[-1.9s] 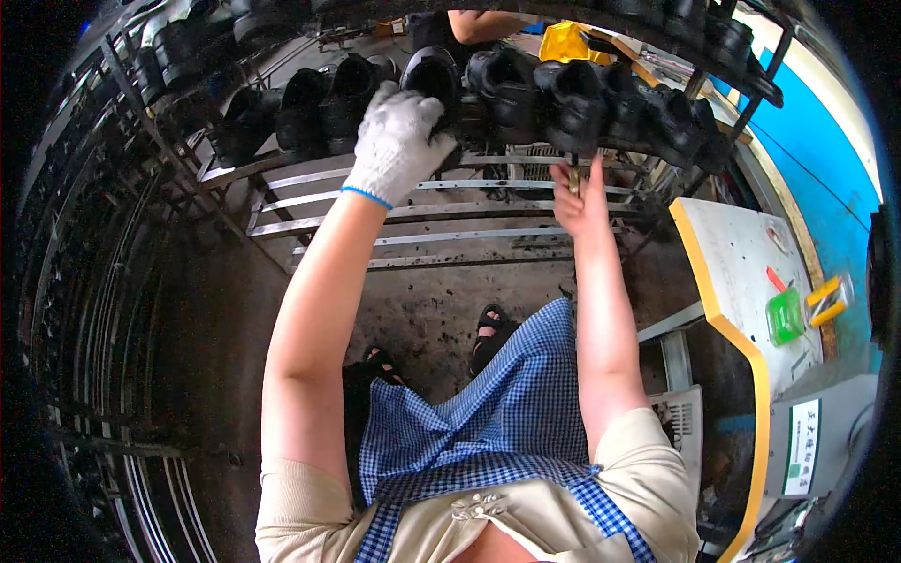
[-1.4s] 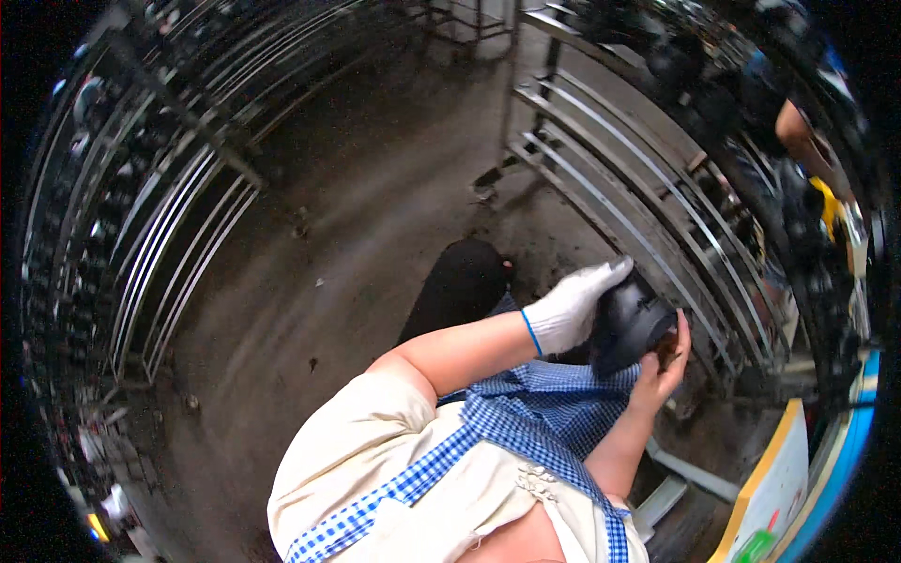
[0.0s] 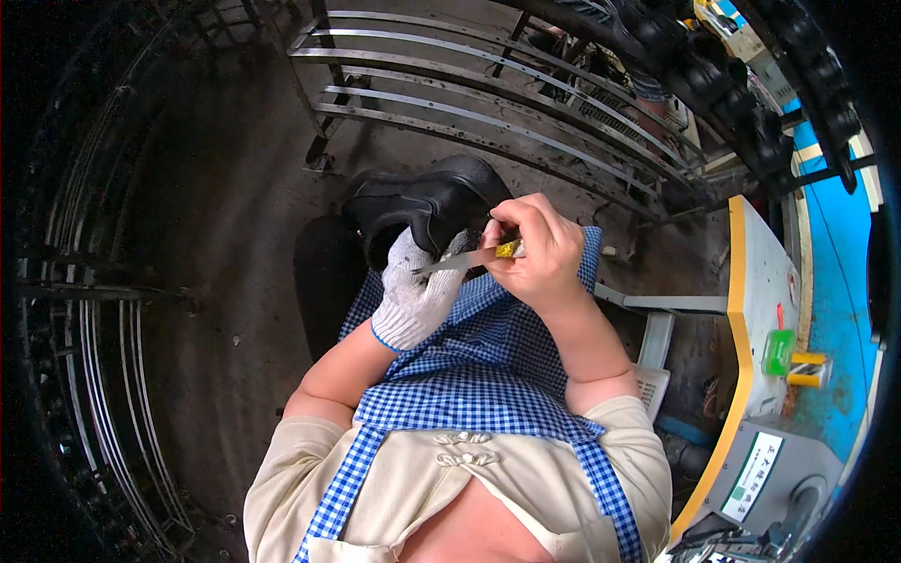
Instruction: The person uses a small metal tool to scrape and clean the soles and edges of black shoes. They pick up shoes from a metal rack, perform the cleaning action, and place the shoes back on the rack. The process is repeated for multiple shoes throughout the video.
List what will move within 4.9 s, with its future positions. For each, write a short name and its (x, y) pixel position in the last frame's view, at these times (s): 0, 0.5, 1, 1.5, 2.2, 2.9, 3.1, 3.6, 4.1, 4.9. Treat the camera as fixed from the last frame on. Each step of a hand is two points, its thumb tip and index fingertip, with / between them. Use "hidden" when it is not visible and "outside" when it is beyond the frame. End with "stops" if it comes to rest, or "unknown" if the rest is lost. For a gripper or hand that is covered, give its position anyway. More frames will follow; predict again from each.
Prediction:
small metal knife with yellow handle: (479, 256) (477, 251) (498, 275) (505, 262) (491, 257) (502, 273) (509, 269) (529, 255) (519, 250) hidden
black leather shoe: (425, 207) (406, 207) (429, 219) (435, 225) (445, 225) (452, 224) (454, 224) (477, 243) (478, 248) (415, 174)
left hand: (465, 251)/(466, 223) (467, 261)/(464, 243) (474, 262)/(479, 243) (472, 268)/(477, 253) (477, 256)/(480, 244) (483, 258)/(487, 235) (481, 254)/(485, 235) (485, 259)/(491, 243) (478, 251)/(480, 241) (405, 130)/(405, 127)
right hand: (489, 226)/(502, 214) (495, 242)/(511, 226) (497, 244)/(512, 239) (491, 249)/(515, 242) (503, 247)/(516, 229) (509, 239)/(519, 230) (506, 245)/(519, 233) (530, 257)/(528, 242) (522, 254)/(524, 239) (586, 219)/(579, 238)

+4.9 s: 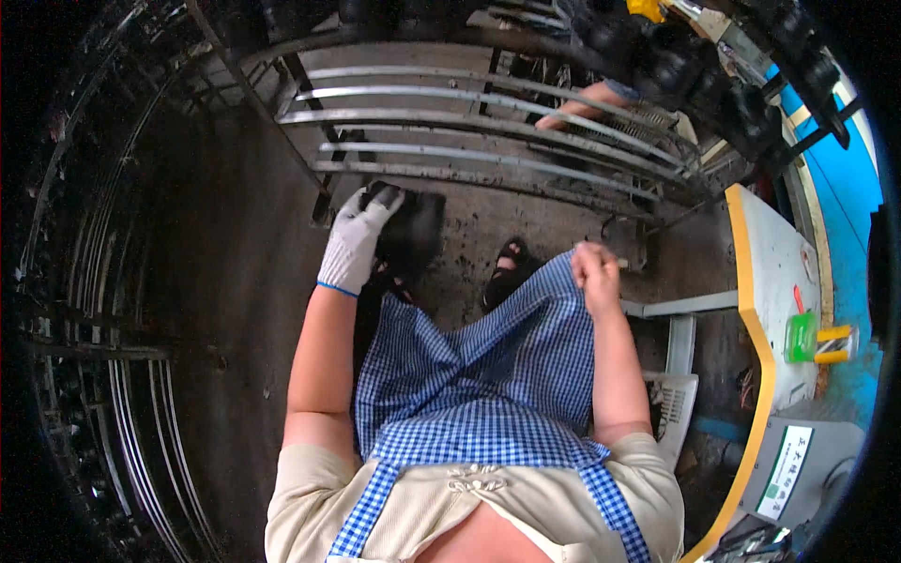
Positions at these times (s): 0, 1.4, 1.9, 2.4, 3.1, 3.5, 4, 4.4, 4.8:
black leather shoe: (405, 229) (303, 173) (239, 238) (223, 266) (194, 334) (180, 369) (184, 397) (197, 407) (207, 411)
wheeled metal shoe rack: (486, 106) (464, 88) (365, 140) (343, 165) (279, 223) (263, 264) (238, 290) (237, 282) (242, 266)
left hand: (387, 190)/(390, 184) (250, 110)/(267, 107) (177, 190)/(197, 177) (159, 228)/(177, 213) (122, 312)/(134, 293) (117, 356)/(121, 335) (121, 393)/(125, 371) (130, 405)/(134, 381) (127, 406)/(131, 377)
right hand: (580, 245)/(577, 265) (702, 142)/(689, 136) (657, 152)/(640, 150) (652, 151)/(631, 153) (612, 126)/(590, 115) (526, 122)/(499, 114) (462, 104)/(450, 96) (445, 80)/(438, 77) (472, 62)/(463, 66)

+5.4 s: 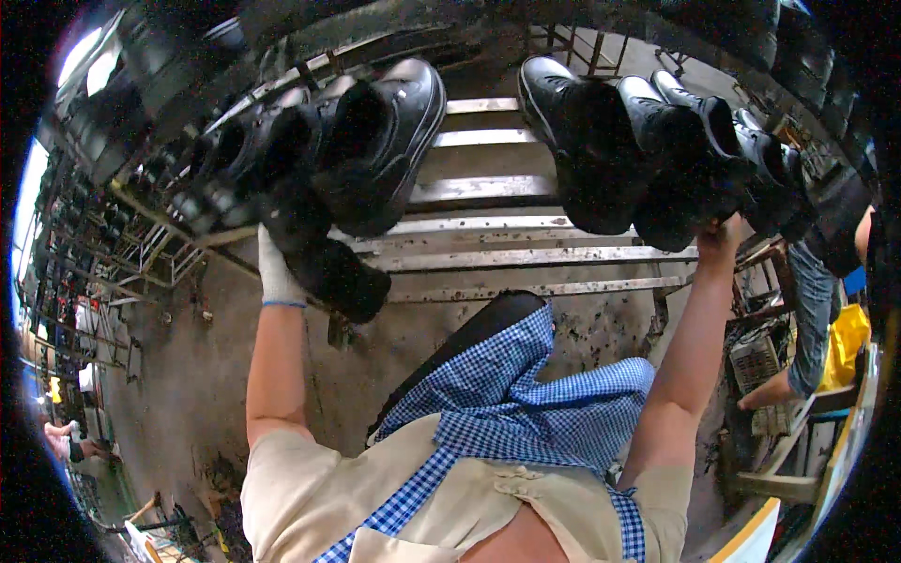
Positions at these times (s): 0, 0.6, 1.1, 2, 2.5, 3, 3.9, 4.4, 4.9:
small metal knife with yellow handle: hidden hidden hidden hidden hidden (652, 370) (622, 417) (532, 363) (440, 305)
black leather shoe: (338, 277) (305, 302) (313, 368) (478, 309) (598, 368) (589, 349) (580, 400) (490, 306) (357, 192)
black leather shoe: (380, 145) (380, 145) (380, 145) (380, 145) (380, 145) (380, 145) (380, 145) (380, 145) (279, 156)
wheeled metal shoe rack: (486, 204) (444, 205) (397, 190) (379, 208) stops
left hand: (266, 211)/(293, 193) (242, 248)/(258, 236) (290, 331)/(288, 316) (522, 423)/(545, 411) (583, 358)/(581, 295) (588, 336)/(602, 286) (595, 396)/(620, 359) (458, 253)/(441, 226) (258, 198)/(234, 175)
right hand: (727, 197)/(719, 183) (687, 172)/(673, 160) (646, 149)/(626, 149) (552, 347)/(519, 346) (616, 388)/(593, 370) (627, 370)/(629, 357) (626, 413)/(642, 391) (540, 383)/(527, 363) (438, 251)/(397, 269)

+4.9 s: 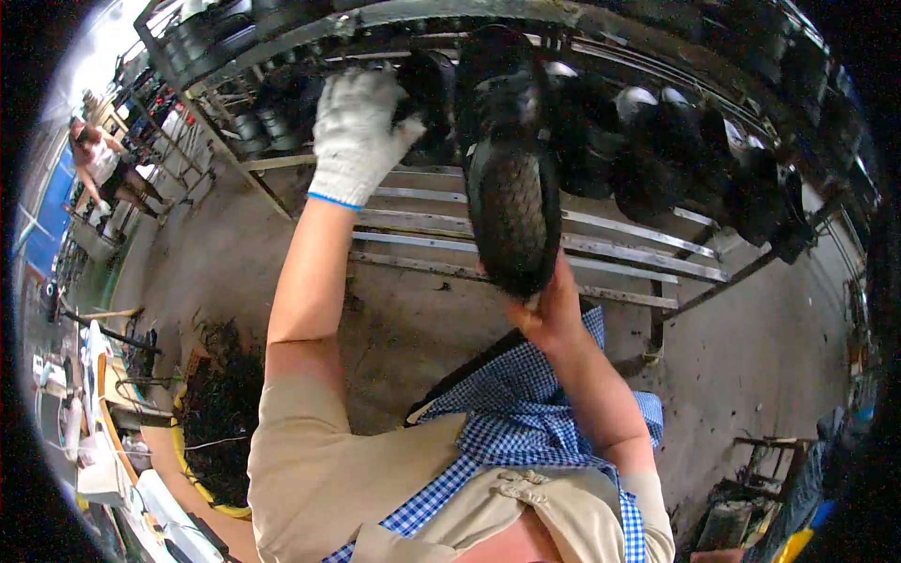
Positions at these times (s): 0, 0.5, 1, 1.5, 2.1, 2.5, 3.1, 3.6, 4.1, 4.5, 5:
small metal knife with yellow handle: (534, 300) (556, 242) (503, 302) hidden hidden hidden hidden (497, 430) (498, 345) (490, 348) (463, 394)
black leather shoe: (507, 162) (510, 120) stops
black leather shoe: (425, 96) (446, 220) (439, 341) (411, 312) (458, 355) (455, 357) (407, 404) (425, 430) (421, 398) (410, 386) (405, 420)
left hand: (410, 120)/(396, 87) (446, 279)/(414, 239) (426, 366)/(417, 329) (469, 419)/(472, 389) (426, 363)/(384, 305) (413, 366)/(381, 307) (425, 392)/(420, 337) (461, 409)/(481, 358) (430, 376)/(428, 332) (416, 366)/(409, 321) (438, 385)/(441, 357)
right hand: (555, 250)/(508, 249) (526, 286)/(517, 242) (471, 353)/(468, 296) (496, 344)/(471, 331) (492, 357)/(467, 358) (495, 361)/(474, 361) (470, 375)/(438, 358) (511, 398)/(505, 388) (470, 353)/(471, 342) (462, 353)/(457, 339) (483, 375)/(476, 362)

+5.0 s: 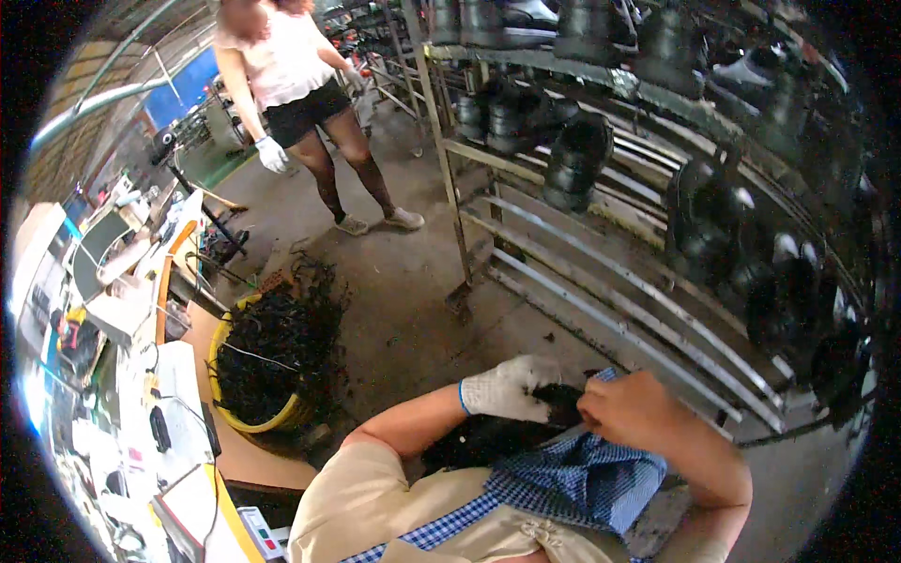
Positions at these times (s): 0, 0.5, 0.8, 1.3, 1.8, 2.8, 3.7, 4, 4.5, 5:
small metal knife with yellow handle: (570, 432) (563, 425) (577, 403) (596, 395) (612, 387) hidden hidden hidden hidden (578, 351)
black leather shoe: (500, 434) (493, 441) (493, 433) (472, 332) (516, 331) (546, 325) (640, 174) (624, 231) stops
black leather shoe: (577, 160) (577, 160) (577, 160) (577, 160) (577, 160) (577, 160) (548, 191) (494, 341) (522, 341) (508, 346)
left hand: (550, 416)/(566, 394) (544, 415)/(569, 390) (544, 406)/(560, 378) (405, 251)/(426, 245) (450, 288)/(437, 241) (434, 259)/(452, 254) (548, 239)/(535, 214) (464, 329)/(474, 322) (538, 375)/(551, 349) (542, 390)/(552, 364)
right hand: (594, 423)/(596, 409) (577, 425)/(584, 406) (577, 409)/(586, 398) (560, 398)/(577, 354) (561, 402)/(602, 353) (592, 381)/(593, 369) (620, 227)/(660, 219) (514, 372)/(542, 327) (560, 356)/(573, 326) (559, 357)/(562, 351)

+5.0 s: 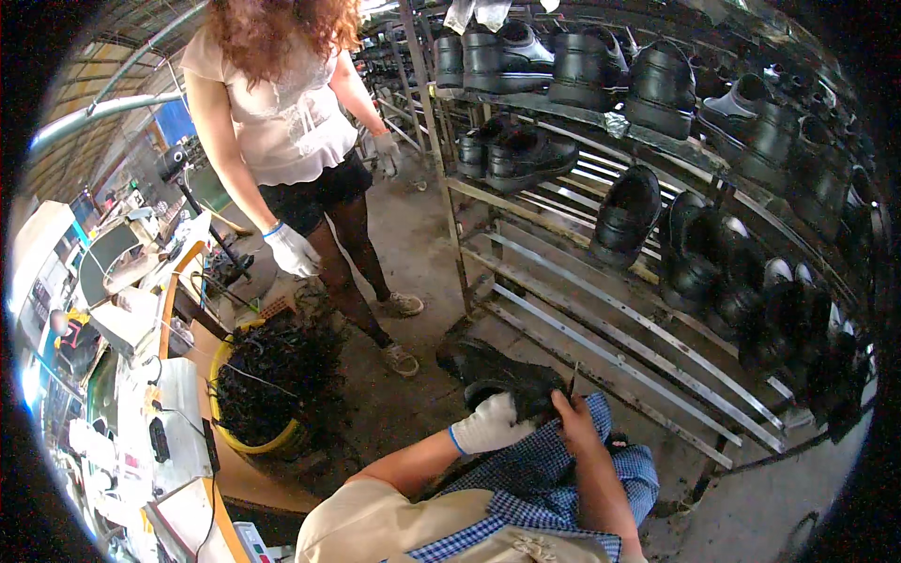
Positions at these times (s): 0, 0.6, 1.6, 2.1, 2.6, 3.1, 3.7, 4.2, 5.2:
small metal knife with yellow handle: (573, 384) hidden (578, 380) (555, 394) (546, 396) (552, 391) (590, 382) (613, 375) hidden
black leather shoe: (504, 380) (539, 364) (539, 413) (526, 428) (513, 427) (512, 428) (495, 374) (526, 353) (565, 209)
left hand: (536, 422)/(545, 397) (487, 339)/(462, 302) (550, 390)/(555, 348) (540, 412)/(549, 374) (524, 407)/(528, 374) (524, 409)/(528, 377) (432, 303)/(453, 298) (435, 306)/(442, 298) (564, 254)/(534, 198)
right hand: (553, 391)/(557, 385) (588, 417)/(564, 405) (602, 408)/(589, 380) (591, 417)/(568, 393) (584, 416)/(563, 396) (589, 411)/(566, 391) (548, 458)/(573, 397) (579, 396)/(584, 384) (544, 271)/(584, 242)

